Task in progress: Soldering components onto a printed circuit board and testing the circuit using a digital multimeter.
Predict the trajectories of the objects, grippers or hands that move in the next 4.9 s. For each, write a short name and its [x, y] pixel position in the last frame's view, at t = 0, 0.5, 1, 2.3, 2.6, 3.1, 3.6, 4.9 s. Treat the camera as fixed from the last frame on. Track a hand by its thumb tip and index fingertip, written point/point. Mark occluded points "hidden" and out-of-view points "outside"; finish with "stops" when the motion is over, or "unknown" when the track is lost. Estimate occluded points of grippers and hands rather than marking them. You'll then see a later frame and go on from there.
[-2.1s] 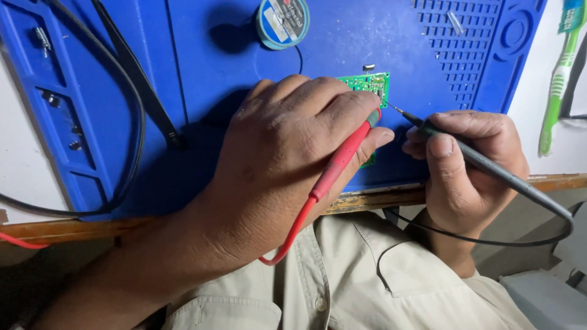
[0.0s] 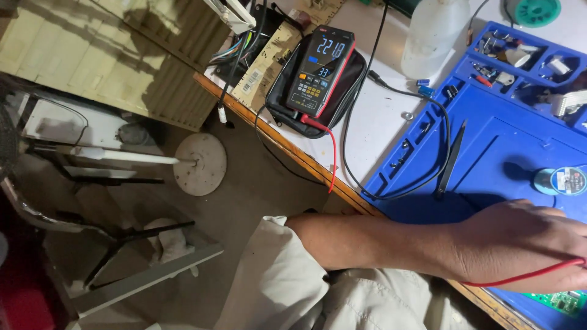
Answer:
red multimeter probe: hidden hidden [576, 262] [430, 163] [465, 151] [456, 189] stops
black multimeter probe: hidden hidden outside [437, 141] [471, 133] [452, 178] stops
left hand: [584, 265]/[569, 264] [584, 270]/[566, 266] outside [426, 161]/[468, 138] [451, 153]/[490, 125] [490, 290]/[517, 262] [494, 283]/[501, 260] [500, 282]/[495, 263]

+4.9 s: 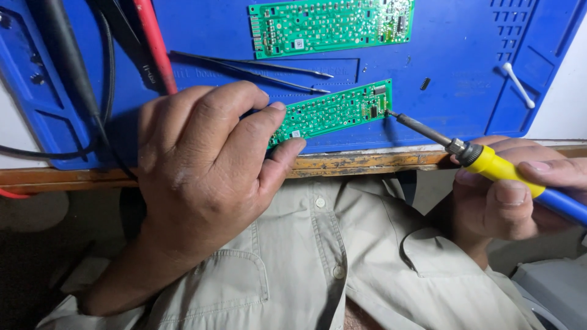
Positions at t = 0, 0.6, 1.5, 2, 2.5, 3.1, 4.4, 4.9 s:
yellow and blue soldering iron: [495, 166] [493, 166] [494, 169] [495, 164] [505, 174] outside hidden hidden
left hand: [303, 128]/[277, 115] [303, 126]/[275, 115] [301, 126]/[274, 116] [303, 126]/[274, 114] [302, 128]/[277, 113] [285, 128]/[261, 119] [292, 119]/[275, 104] [269, 165]/[253, 153]
right hand: [517, 184]/[530, 172] [512, 185]/[529, 173] [513, 186]/[530, 175] [516, 185]/[533, 171] [534, 195]/[547, 180] outside unknown

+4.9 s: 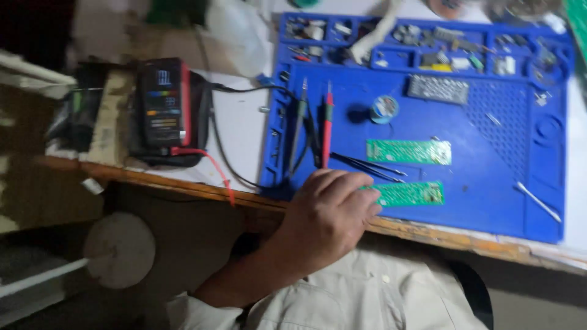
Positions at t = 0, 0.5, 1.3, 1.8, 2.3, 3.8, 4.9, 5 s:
yellow and blue soldering iron: hidden [552, 245] outside [560, 96] outside [515, 227] [503, 223] [504, 225]
left hand: [378, 201]/[372, 194] [328, 126]/[326, 113] [354, 187]/[351, 158] [326, 172]/[318, 151] [328, 190]/[326, 169] [380, 145]/[380, 152] [385, 146]/[388, 149] [384, 146]/[388, 150]

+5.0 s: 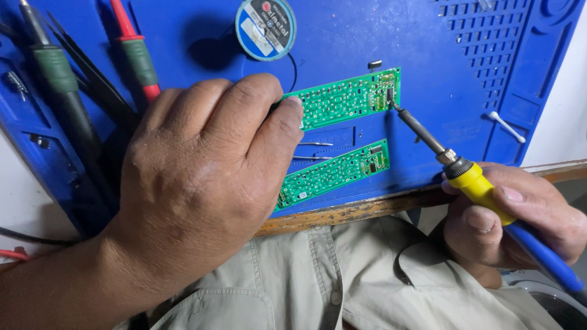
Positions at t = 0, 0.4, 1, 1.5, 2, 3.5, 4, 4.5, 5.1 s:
yellow and blue soldering iron: [477, 188] [479, 189] [479, 187] [478, 187] [473, 193] hidden hidden [502, 172] [515, 181]
left hand: [279, 100]/[291, 106] [283, 101]/[287, 110] [287, 100]/[286, 110] [287, 99]/[286, 110] [289, 99]/[288, 110] [108, 94]/[104, 108] [175, 108]/[119, 152] [149, 69]/[82, 87] [241, 203]/[222, 175]
right hand: [488, 215]/[514, 195] [487, 221]/[505, 195] [494, 216]/[518, 195] [489, 205]/[499, 197] [498, 193]/[456, 197] unknown

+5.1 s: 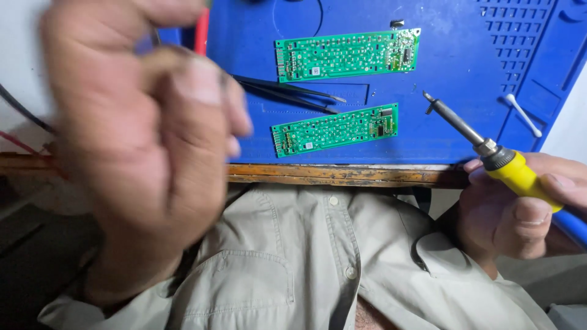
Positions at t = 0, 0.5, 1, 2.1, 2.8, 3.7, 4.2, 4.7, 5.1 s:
yellow and blue soldering iron: [519, 177] [530, 172] [531, 175] [527, 173] [518, 162] [497, 141] [520, 166] [505, 180] [504, 181]
black straight tweezers: hidden [344, 179] [508, 106] [378, 105] [376, 105] [377, 107] [373, 144] [367, 164] [369, 163]
left hand: [256, 117]/[244, 90] [323, 187]/[366, 155] [413, 95]/[411, 79] [385, 72]/[379, 93] [381, 72]/[377, 95] [383, 75]/[378, 95] [374, 104]/[374, 130] [374, 123]/[354, 149] [374, 123]/[350, 149]
right hand: [540, 209]/[501, 174] [553, 206]/[564, 179] [555, 205]/[570, 183] [550, 205]/[564, 181] [537, 193]/[555, 172] [509, 164]/[529, 145] [538, 196]/[552, 171] [527, 204]/[541, 188] [524, 202]/[535, 178]

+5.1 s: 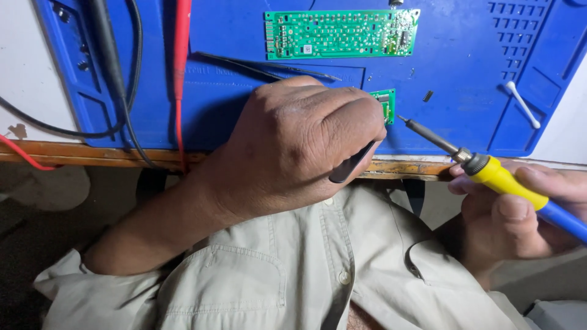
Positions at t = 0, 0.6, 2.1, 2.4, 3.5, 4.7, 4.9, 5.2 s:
left hand: [367, 115]/[341, 142] [354, 113]/[344, 144] [352, 118]/[341, 146] [351, 117]/[342, 145] [360, 113]/[341, 143] stops
right hand: [519, 200]/[530, 175] [521, 203]/[524, 180] [518, 197]/[523, 179] [517, 197]/[521, 179] stops

